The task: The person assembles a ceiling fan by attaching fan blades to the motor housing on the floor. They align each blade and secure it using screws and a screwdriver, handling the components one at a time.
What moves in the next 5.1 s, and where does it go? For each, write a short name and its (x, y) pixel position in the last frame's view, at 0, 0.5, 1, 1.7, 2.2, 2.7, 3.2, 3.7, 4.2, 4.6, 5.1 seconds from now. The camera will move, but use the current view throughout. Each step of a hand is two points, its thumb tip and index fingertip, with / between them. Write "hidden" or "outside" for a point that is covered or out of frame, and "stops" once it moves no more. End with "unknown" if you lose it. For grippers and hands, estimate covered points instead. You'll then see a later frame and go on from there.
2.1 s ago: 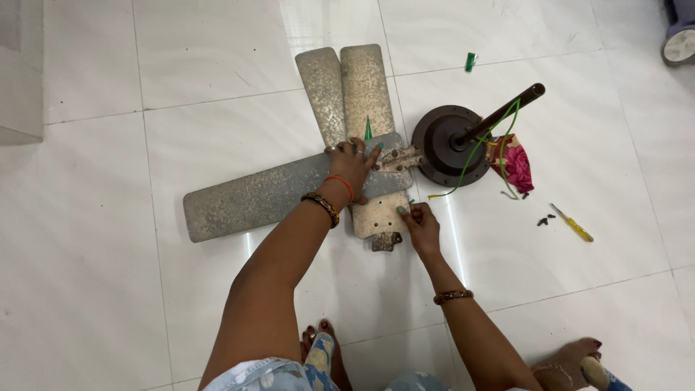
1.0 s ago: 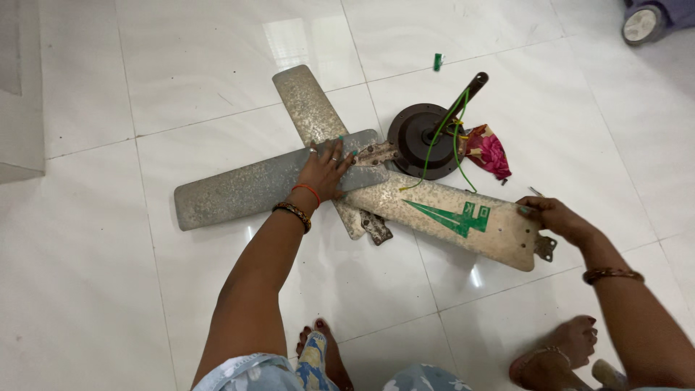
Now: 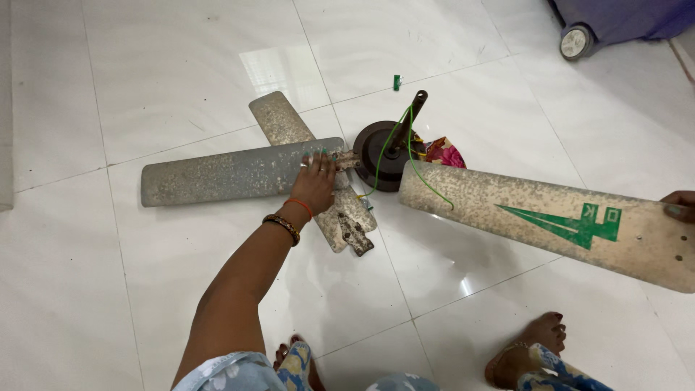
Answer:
speckled fan blade with green logo: (548, 220) (541, 225) (513, 237) (403, 226) (360, 205) (325, 216) (291, 221) (272, 266) (266, 259) (269, 261) (271, 266)
small dark screw: hidden hidden hidden hidden hidden hidden hidden (464, 206) (429, 197) (403, 190) (368, 180)
left hand: (330, 194)/(331, 158) (381, 194)/(344, 152) (367, 185)/(347, 132) (345, 160)/(337, 119) (366, 238)/(369, 179) (356, 249)/(381, 202) (316, 223)/(339, 208) (298, 225)/(294, 233) (295, 216)/(290, 224) (296, 217)/(290, 220) (299, 222)/(298, 222)
right hand: (642, 217)/(635, 226) (637, 225)/(630, 234) (619, 223)/(610, 232) (492, 204)/(485, 212) (431, 193)/(425, 196) (469, 181)/(472, 183) (490, 221)/(484, 214) (467, 210)/(467, 203) (381, 185)/(379, 180) (370, 179)/(366, 172) (370, 181)/(367, 176)

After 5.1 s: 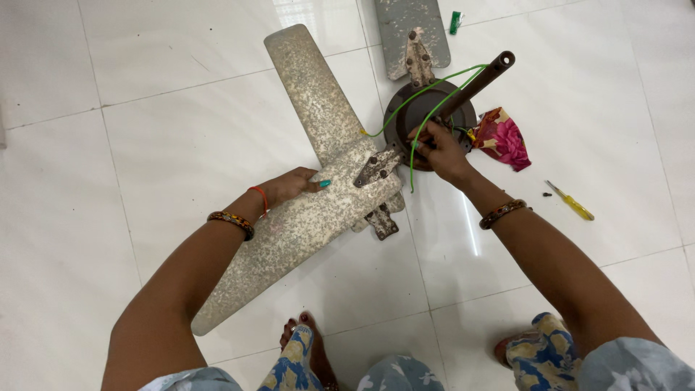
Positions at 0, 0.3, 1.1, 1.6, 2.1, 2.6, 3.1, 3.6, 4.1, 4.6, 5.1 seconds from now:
small dark screw: (412, 144) (406, 145) (397, 146) hidden hidden hidden hidden hidden hidden hidden hidden
right hand: (415, 146)/(412, 139) (408, 149)/(407, 142) (408, 154)/(395, 144) (408, 154)/(397, 146) (408, 152)/(405, 145) (402, 151)/(398, 141) (400, 153)/(400, 143) (399, 153)/(398, 140) stops

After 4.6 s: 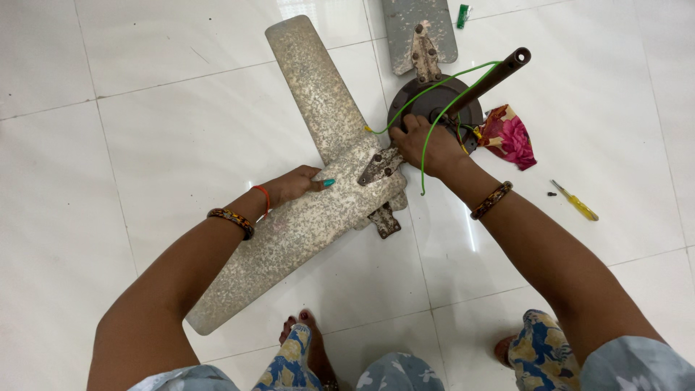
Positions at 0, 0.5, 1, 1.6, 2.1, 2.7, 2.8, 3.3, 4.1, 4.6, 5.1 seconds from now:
small dark screw: hidden hidden hidden hidden hidden hidden hidden (511, 192) (511, 192) (449, 179) (412, 153)
left hand: (328, 186)/(328, 182) (329, 185)/(328, 182) (328, 186)/(328, 182) (329, 186)/(328, 183) (328, 186)/(327, 182) (327, 186)/(328, 184) (327, 186)/(327, 184) (326, 186)/(327, 183) (320, 185)/(312, 184) stops
right hand: (404, 148)/(401, 135) (403, 152)/(399, 134) (398, 150)/(399, 133) (400, 152)/(399, 134) (398, 151)/(398, 132) (403, 152)/(397, 134) (403, 152)/(398, 134) (404, 148)/(401, 134) (543, 193)/(543, 181) (453, 190)/(454, 181) (417, 156)/(415, 147)

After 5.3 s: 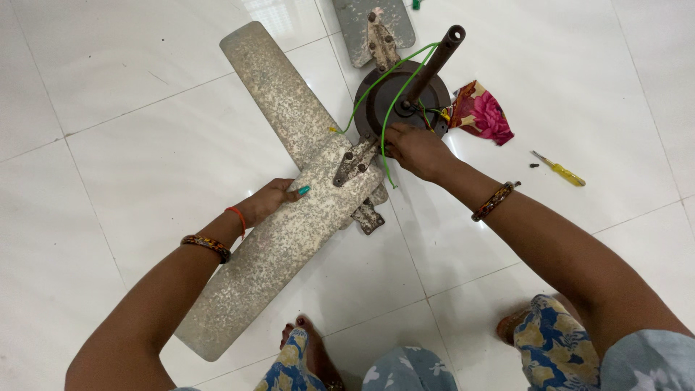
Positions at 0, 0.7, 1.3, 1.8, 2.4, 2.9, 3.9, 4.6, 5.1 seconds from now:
yellow screwdriver: (561, 171) (561, 171) (561, 171) (561, 171) (561, 171) (561, 171) (561, 171) (561, 171) (557, 156)
left hand: (303, 194)/(297, 188) (303, 195)/(296, 187) (304, 194)/(305, 195) (305, 193)/(307, 196) (306, 193)/(299, 189) (304, 194)/(299, 190) (306, 193)/(309, 197) (306, 194)/(308, 196) (303, 196)/(297, 191)
right hand: (388, 153)/(384, 143) (388, 153)/(384, 147) (391, 151)/(390, 143) (389, 150)/(391, 143) (387, 152)/(385, 141) (383, 156)/(384, 139) (382, 152)/(380, 142) (384, 154)/(381, 139) (545, 147)/(533, 132)

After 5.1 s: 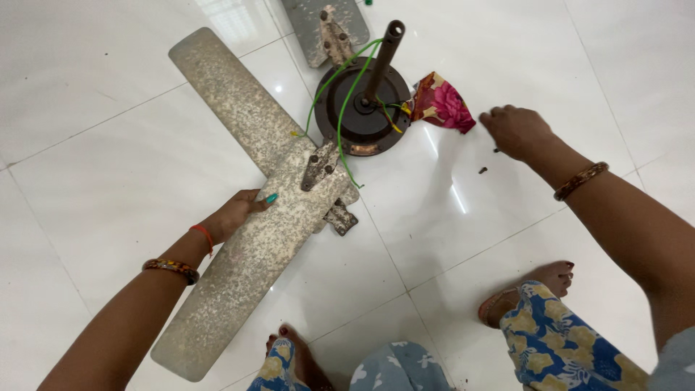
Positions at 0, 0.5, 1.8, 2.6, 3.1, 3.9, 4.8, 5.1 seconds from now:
speckled fan blade with green logo: (250, 254) (254, 251) (256, 248) (275, 246) (284, 243) stops
left hand: (269, 203)/(264, 198) (270, 202)/(260, 195) (280, 174)/(273, 177) (328, 142)/(325, 138) (326, 142)/(328, 139) (324, 148)/(331, 133) (335, 143)/(331, 137) (335, 137)/(331, 137)
right hand: (500, 132)/(488, 119) (521, 139)/(525, 129) (350, 138)/(342, 133) (349, 129)/(354, 120) (349, 140)/(358, 138) (348, 125)/(357, 119) (353, 126)/(362, 122) (353, 128)/(361, 126)

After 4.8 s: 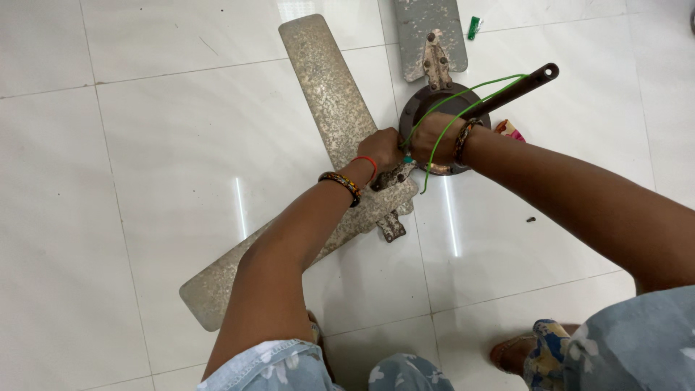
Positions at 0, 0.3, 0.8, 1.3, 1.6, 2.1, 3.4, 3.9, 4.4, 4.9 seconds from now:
speckled fan blade with green logo: (326, 237) (327, 237) (330, 233) (326, 235) (322, 236) (326, 222) (322, 231) stops
yellow screwdriver: hidden hidden (428, 129) (435, 131) (426, 127) (412, 133) (438, 152) hidden hidden hidden
left hand: (403, 157)/(398, 150) (406, 151)/(399, 150) (403, 156)/(394, 147) (402, 155)/(397, 150) (392, 151)/(387, 149) (386, 149)/(380, 140) (414, 157)/(430, 145) (415, 152)/(427, 147) (415, 155)/(422, 149) (411, 157)/(416, 155)
right hand: (430, 147)/(440, 145) (428, 149)/(437, 148) (424, 152)/(433, 142) (423, 150)/(434, 151) (410, 154)/(421, 154) (400, 152)/(404, 156) (450, 158)/(444, 145) (440, 158)/(431, 145) (435, 160)/(426, 147) (431, 164)/(426, 156)

